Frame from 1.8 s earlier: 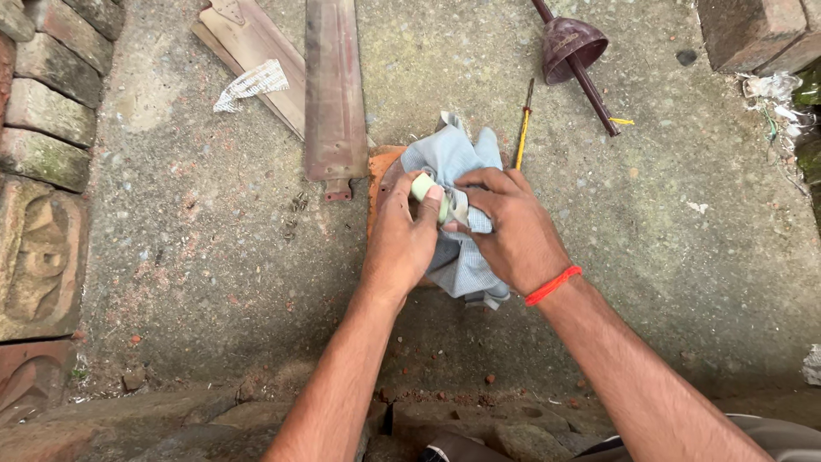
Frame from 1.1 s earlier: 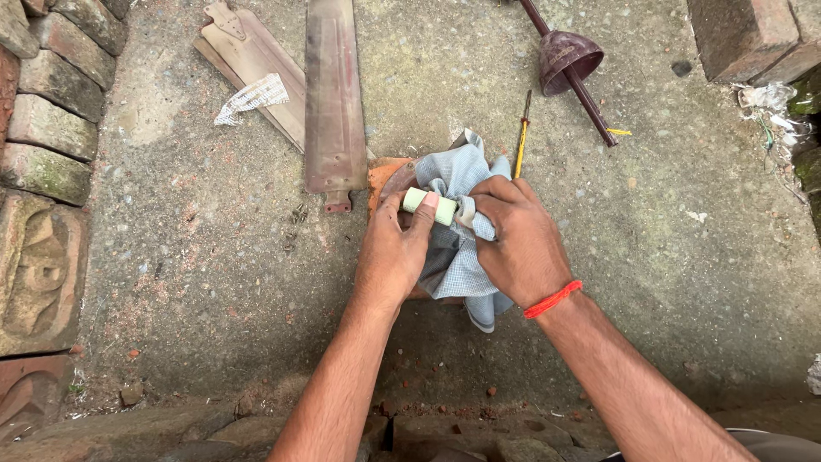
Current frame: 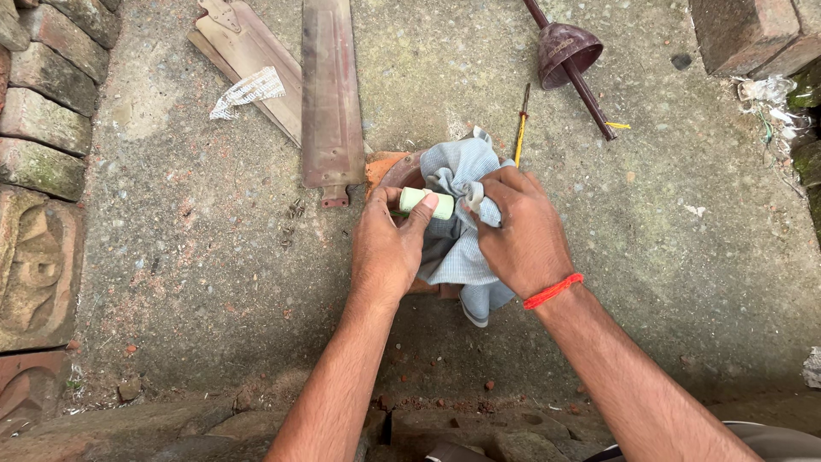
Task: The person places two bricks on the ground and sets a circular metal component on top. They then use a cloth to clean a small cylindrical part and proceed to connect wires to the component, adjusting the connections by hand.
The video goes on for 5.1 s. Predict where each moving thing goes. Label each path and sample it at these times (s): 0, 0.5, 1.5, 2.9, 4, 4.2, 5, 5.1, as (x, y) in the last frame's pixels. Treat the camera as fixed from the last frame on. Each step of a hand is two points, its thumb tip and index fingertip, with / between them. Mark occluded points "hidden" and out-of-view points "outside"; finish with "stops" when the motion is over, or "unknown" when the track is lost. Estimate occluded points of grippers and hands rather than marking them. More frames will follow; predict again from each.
light blue cloth: (464, 228) (467, 227) (468, 230) (468, 229) (467, 226) (465, 225) (467, 251) (467, 252)
left hand: (433, 196)/(412, 198) (433, 198)/(410, 203) (439, 198)/(416, 198) (438, 203)/(423, 203) (424, 225)/(420, 185) (420, 225)/(418, 188) (435, 245)/(442, 199) (437, 245)/(445, 197)
right hand: (472, 213)/(474, 193) (489, 218)/(482, 187) (477, 216)/(479, 189) (472, 212)/(478, 189) (431, 249)/(435, 180) (436, 268)/(429, 181) (453, 215)/(451, 192) (456, 214)/(453, 190)

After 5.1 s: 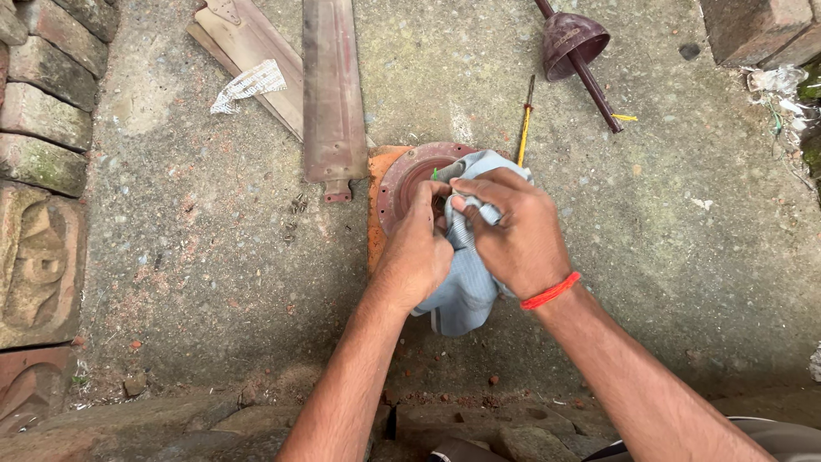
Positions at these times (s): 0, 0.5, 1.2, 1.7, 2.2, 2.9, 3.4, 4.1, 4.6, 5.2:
pale green cylindrical capacitor: (439, 193) (453, 193) (431, 191) (410, 198) (416, 206) (414, 195) (433, 193) (432, 199) (440, 204) (436, 207)
white plastic ring holder with connector and green wire: hidden hidden hidden hidden hidden hidden (461, 185) (446, 181) stops
left hand: (436, 239)/(443, 191) (436, 235)/(453, 188) (442, 186)/(434, 192) (380, 175)/(398, 190) (394, 179)/(411, 195) (395, 174)/(402, 178) (438, 203)/(428, 179) (437, 217)/(430, 186) (437, 224)/(435, 187) (434, 224)/(435, 186)
right hand: (455, 207)/(452, 183) (445, 211)/(473, 205) (456, 202)/(458, 187) (436, 226)/(447, 187) (440, 232)/(441, 205) (494, 186)/(489, 178) (459, 206)/(468, 182) (459, 212)/(451, 194) (470, 212)/(454, 192) (468, 214)/(452, 193)

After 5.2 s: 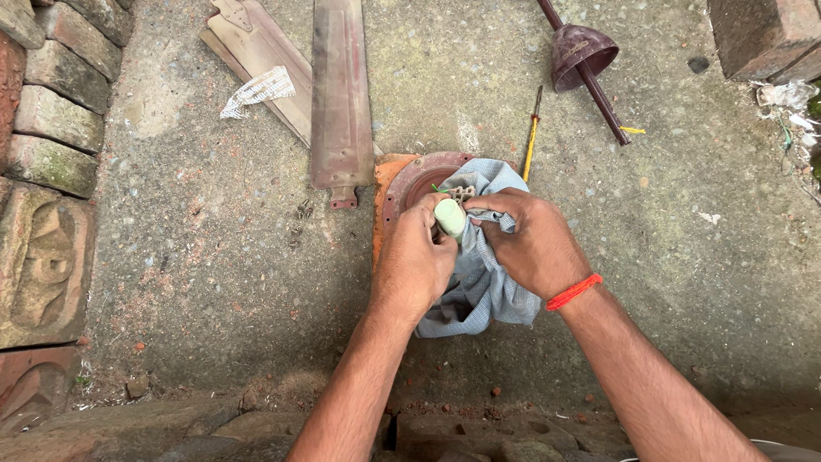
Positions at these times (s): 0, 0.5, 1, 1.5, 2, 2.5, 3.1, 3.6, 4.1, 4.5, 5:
pale green cylindrical capacitor: (450, 218) (450, 213) (454, 214) (446, 216) (451, 215) (453, 208) (415, 190) (434, 195) (465, 204) stops
light blue cloth: (478, 254) (477, 254) (472, 261) (469, 260) (469, 266) (471, 259) (498, 246) (525, 306) stops
white plastic ring holder with connector and green wire: (460, 194) (458, 190) (459, 191) (454, 193) (457, 192) (457, 184) hidden hidden (452, 203) (452, 208) (452, 214)
left hand: (447, 235)/(450, 198) (457, 233)/(449, 196) (456, 239)/(447, 187) (455, 239)/(446, 188) (448, 236)/(446, 185) (452, 230)/(444, 188) (418, 196)/(417, 184) (432, 201)/(438, 188) (446, 205)/(447, 185) (441, 211)/(423, 182) (455, 213)/(437, 208)
right hand: (482, 226)/(466, 205) (481, 229)/(467, 205) (465, 240)/(457, 203) (479, 239)/(458, 202) (458, 239)/(455, 207) (490, 233)/(464, 195) (557, 201)/(538, 192) (487, 215)/(471, 177) (461, 245)/(452, 172) (489, 240)/(462, 166) (465, 241)/(451, 174)

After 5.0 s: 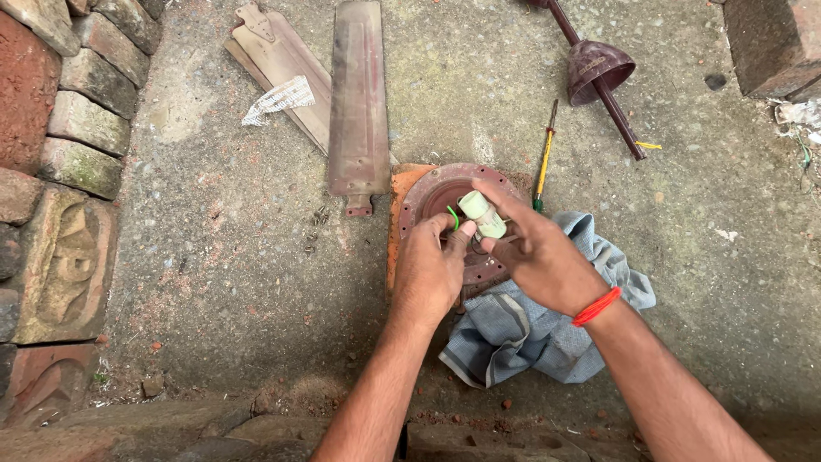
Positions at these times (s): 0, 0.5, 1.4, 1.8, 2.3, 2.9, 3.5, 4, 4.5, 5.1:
white plastic ring holder with connector and green wire: (468, 223) (465, 226) (461, 224) (461, 220) (469, 223) (454, 235) (453, 216) (455, 215) (453, 222) (450, 223)
left hand: (472, 222)/(453, 217) (462, 224)/(445, 222) (458, 223)/(448, 215) (455, 220)/(452, 214) (463, 224)/(458, 210) (445, 220)/(457, 211) (465, 220)/(453, 216) (459, 219)/(449, 216) stops
right hand: (481, 250)/(469, 184) (479, 258)/(466, 190) (493, 253)/(477, 182) (492, 248)/(479, 173) (494, 234)/(494, 165) (473, 248)/(468, 181) (471, 237)/(469, 211) (477, 231)/(472, 206) (478, 236)/(476, 216) (480, 235)/(475, 222)

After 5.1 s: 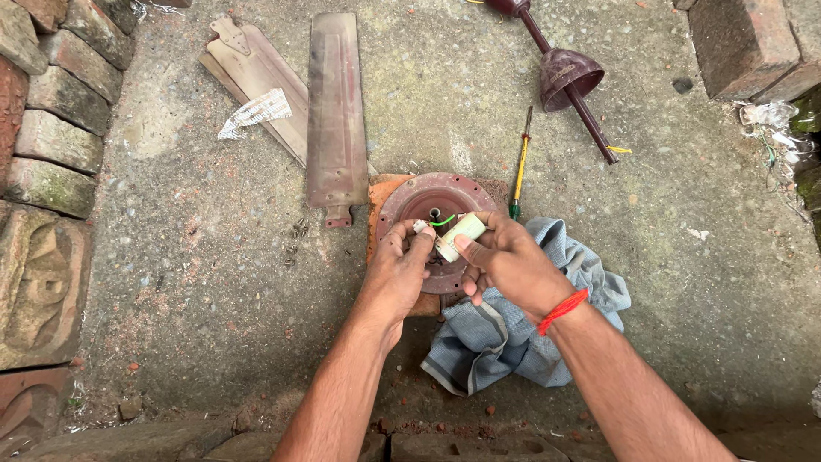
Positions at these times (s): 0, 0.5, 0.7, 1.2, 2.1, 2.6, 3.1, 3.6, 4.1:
pale green cylindrical capacitor: (460, 236) (455, 237) (452, 236) (453, 240) (470, 227) (471, 231) (482, 227) (543, 189) (537, 191)
white plastic ring holder with connector and green wire: (425, 232) (420, 238) (418, 236) (419, 237) (423, 246) (423, 243) (416, 233) (399, 224) (403, 224)
left hand: (428, 230)/(430, 227) (436, 236)/(429, 226) (432, 236)/(431, 224) (428, 238)/(426, 222) (419, 241)/(419, 218) (415, 236)/(417, 216) (396, 223)/(401, 222) (375, 217)/(391, 218) (377, 215)/(397, 217)
right hand: (454, 243)/(449, 230) (450, 248)/(448, 216) (451, 245)/(450, 216) (450, 251)/(452, 218) (475, 225)/(466, 203) (476, 227)/(463, 210) (492, 213)/(475, 204) (561, 175)/(549, 163) (565, 171)/(540, 152)

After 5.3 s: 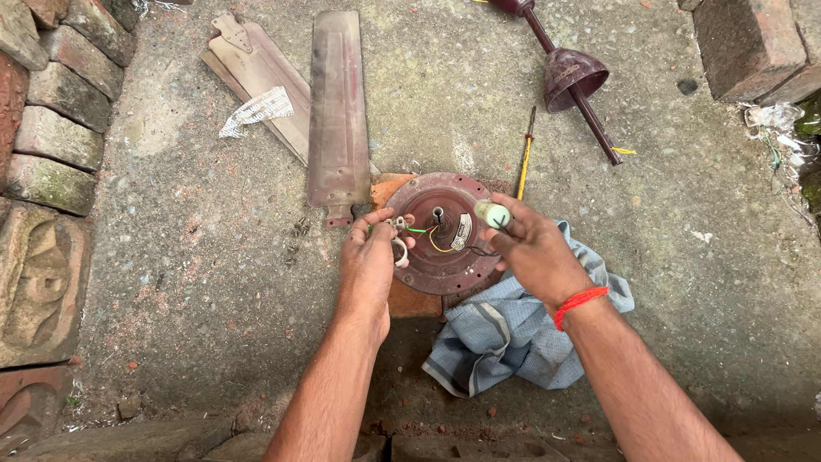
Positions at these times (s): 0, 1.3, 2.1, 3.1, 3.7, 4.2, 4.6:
pale green cylindrical capacitor: (493, 214) (474, 204) stops
light blue cloth: (523, 323) (538, 306) (569, 280) (524, 296) (508, 283) (504, 293) (509, 292)
white plastic ring holder with connector and green wire: (399, 240) (416, 238) (444, 253) (454, 264) (442, 248) (444, 247) (437, 241)
left hand: (387, 226)/(394, 211) (405, 221)/(410, 203) (441, 233)/(440, 205) (454, 238)/(465, 218) (431, 225)/(428, 209) (428, 222)/(422, 213) (427, 226)/(423, 217)
right hand: (489, 235)/(491, 197) (480, 337)/(484, 319) (476, 246)/(466, 228) (461, 242)/(461, 227) (479, 220)/(488, 185) (449, 238)/(440, 209) (439, 265)/(445, 230)

